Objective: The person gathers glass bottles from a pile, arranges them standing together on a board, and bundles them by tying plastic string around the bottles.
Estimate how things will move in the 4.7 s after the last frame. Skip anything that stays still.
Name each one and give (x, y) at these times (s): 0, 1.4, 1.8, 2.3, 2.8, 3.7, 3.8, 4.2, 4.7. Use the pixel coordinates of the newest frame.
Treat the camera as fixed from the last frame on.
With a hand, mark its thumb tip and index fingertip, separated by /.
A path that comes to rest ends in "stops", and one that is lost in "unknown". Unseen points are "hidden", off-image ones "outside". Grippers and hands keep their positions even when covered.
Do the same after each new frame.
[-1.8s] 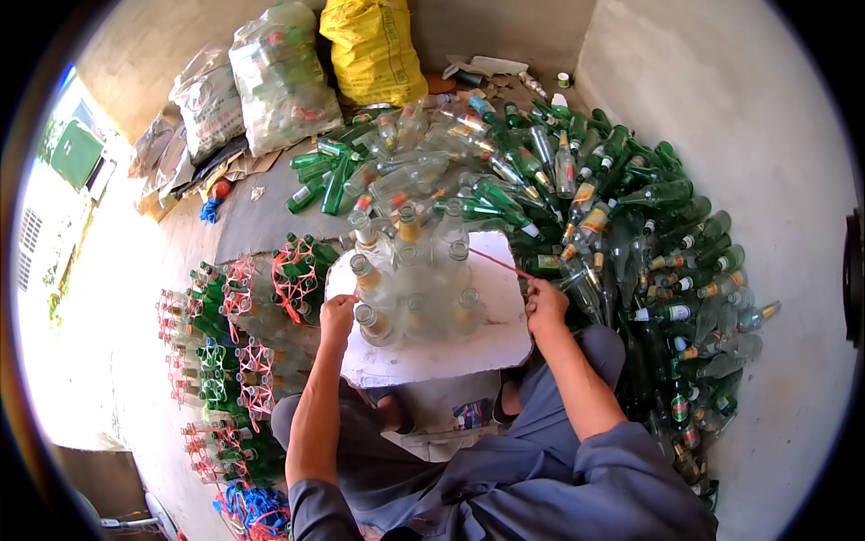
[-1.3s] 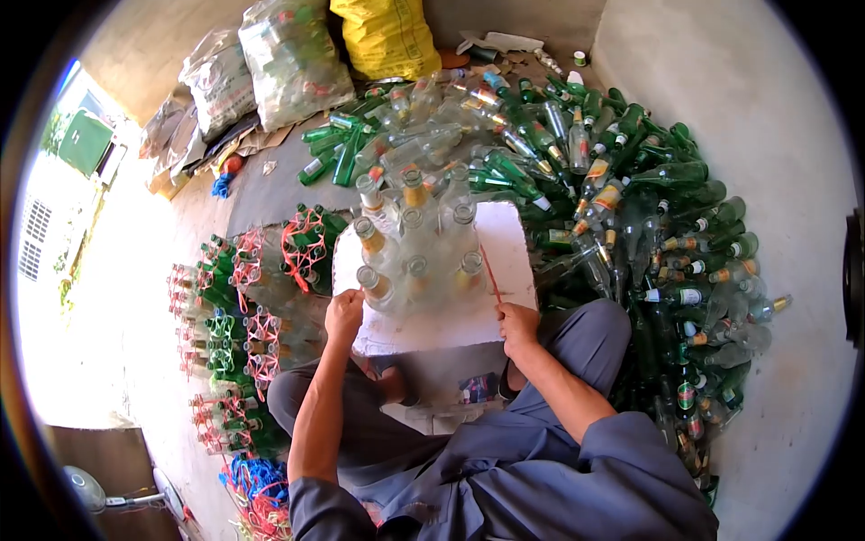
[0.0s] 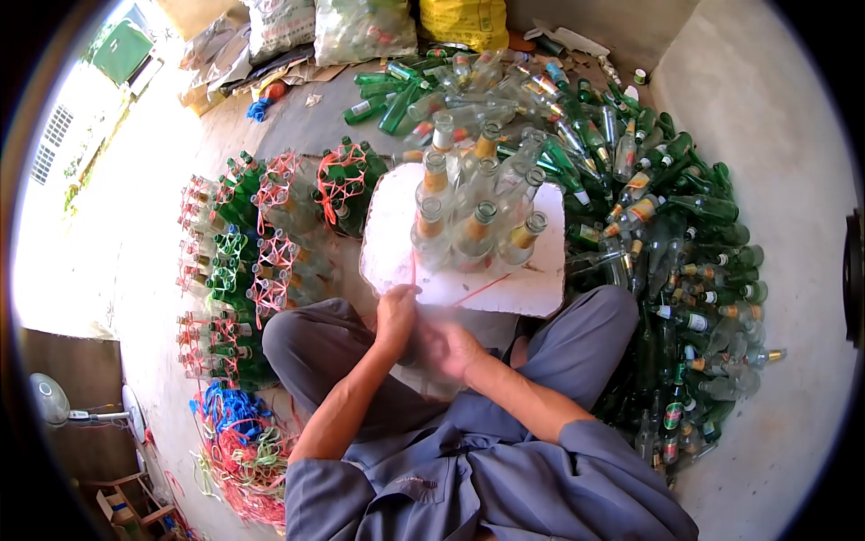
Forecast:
red plastic string: (473, 292) (463, 292) (462, 292) (462, 292) (462, 294) (445, 285) (444, 289) (426, 284) (420, 281)
left hand: (409, 291)/(416, 291) (441, 299)/(442, 305) (440, 300)/(441, 305) (440, 299)/(442, 304) (440, 305)/(440, 309) (417, 285)/(417, 289) (416, 288)/(416, 292) (384, 284)/(384, 281) (365, 275)/(365, 269)
right hand: (429, 319)/(426, 323) (439, 356)/(437, 347) (502, 512)/(479, 506) (488, 532)/(479, 527) (457, 334)/(460, 314) (451, 299)/(440, 305) (448, 298)/(439, 304) (438, 281)/(435, 292) (429, 275)/(423, 280)

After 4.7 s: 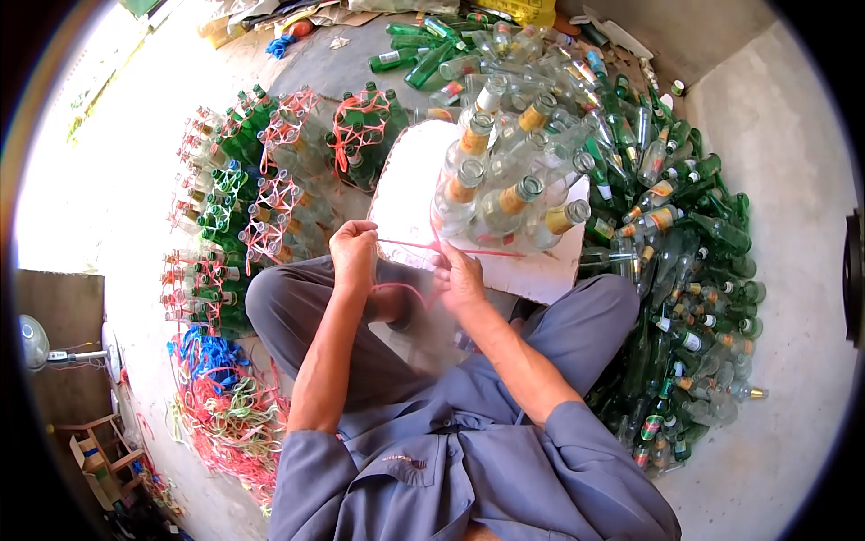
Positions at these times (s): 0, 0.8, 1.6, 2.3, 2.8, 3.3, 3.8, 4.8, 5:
red plastic string: (432, 248) (467, 255) (425, 246) (431, 248) (483, 260) stops
left hand: (374, 232)/(375, 226) (429, 233)/(428, 229) (424, 198)/(427, 197) (427, 230)/(426, 236) (419, 256)/(420, 262) (427, 246)/(429, 242) (435, 249)/(429, 233) (395, 224)/(403, 224) (387, 215)/(396, 214)
right hand: (444, 243)/(436, 247) (430, 250)/(424, 256) (431, 257)/(423, 263) (433, 265)/(422, 274) (439, 262)/(429, 270) (434, 264)/(429, 271) stops

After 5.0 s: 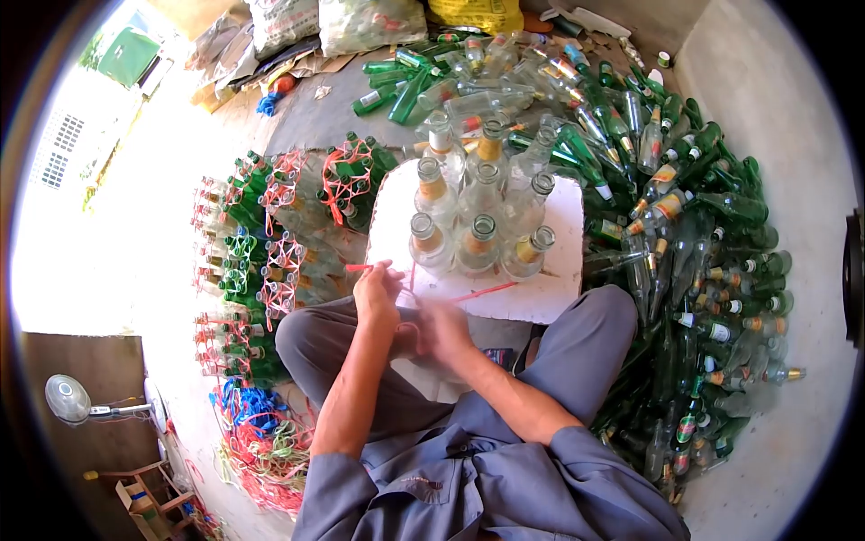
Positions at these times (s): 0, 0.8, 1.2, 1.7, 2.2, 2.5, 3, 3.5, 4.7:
red plastic string: (473, 293) (444, 276) (435, 279) (431, 272) (437, 276) (454, 275) (447, 277) (436, 275) (439, 277)
left hand: (378, 264)/(387, 262) (402, 210)/(407, 215) (401, 214)/(405, 217) (361, 217)/(361, 207) (405, 260)/(411, 245) (412, 261)/(410, 256) (412, 258)/(410, 260) (414, 285)/(415, 286) (419, 283)/(421, 288)
right hand: (425, 300)/(421, 308) (451, 292)/(457, 307) (452, 294)/(459, 305) (451, 295)/(457, 307) (448, 298)/(454, 307) (452, 290)/(454, 306) (453, 294)/(458, 305) (435, 307)/(431, 323) (421, 293)/(415, 295)

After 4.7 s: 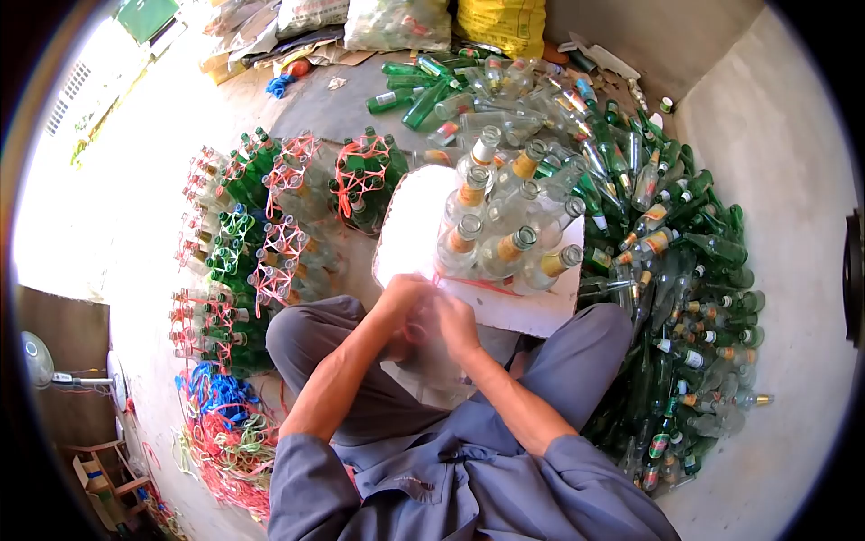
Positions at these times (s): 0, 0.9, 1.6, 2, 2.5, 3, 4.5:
right hand: (437, 294)/(428, 296) (426, 291)/(425, 299) (452, 281)/(450, 284) (454, 284)/(451, 285) (456, 294)/(450, 293) (450, 297)/(445, 296) (439, 283)/(438, 280)

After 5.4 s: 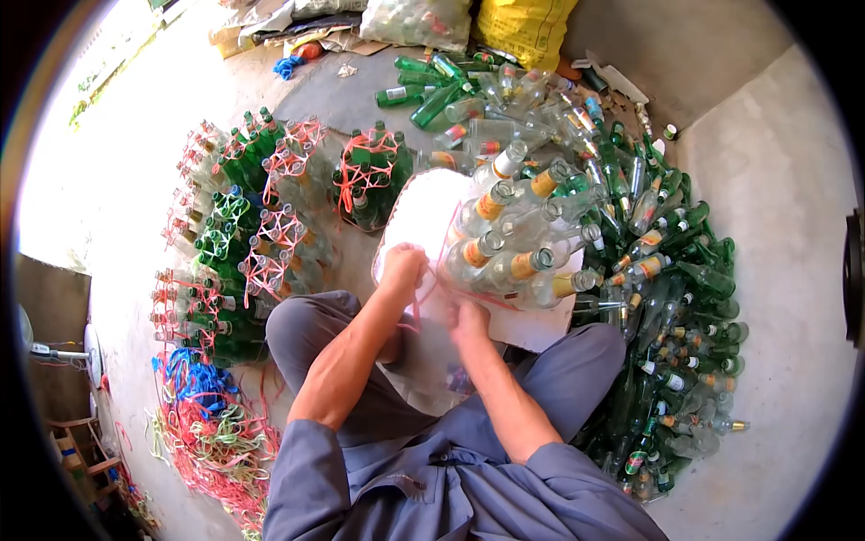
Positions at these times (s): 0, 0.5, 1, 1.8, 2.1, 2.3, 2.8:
red plastic string: (441, 281) (442, 288) (439, 299) (424, 301) (435, 283) (440, 259) (458, 248)
left hand: (425, 257)/(422, 253) (408, 265)/(409, 258) (416, 344)/(419, 342) (412, 357)/(418, 350) (439, 330)/(442, 321) (448, 304)/(449, 298) (477, 291)/(478, 286)
right hand: (451, 296)/(453, 293) (440, 314)/(438, 319) (425, 290)/(420, 289) (428, 253)/(430, 264) (438, 255)/(442, 267) (451, 233)/(452, 242) (489, 229)/(490, 223)

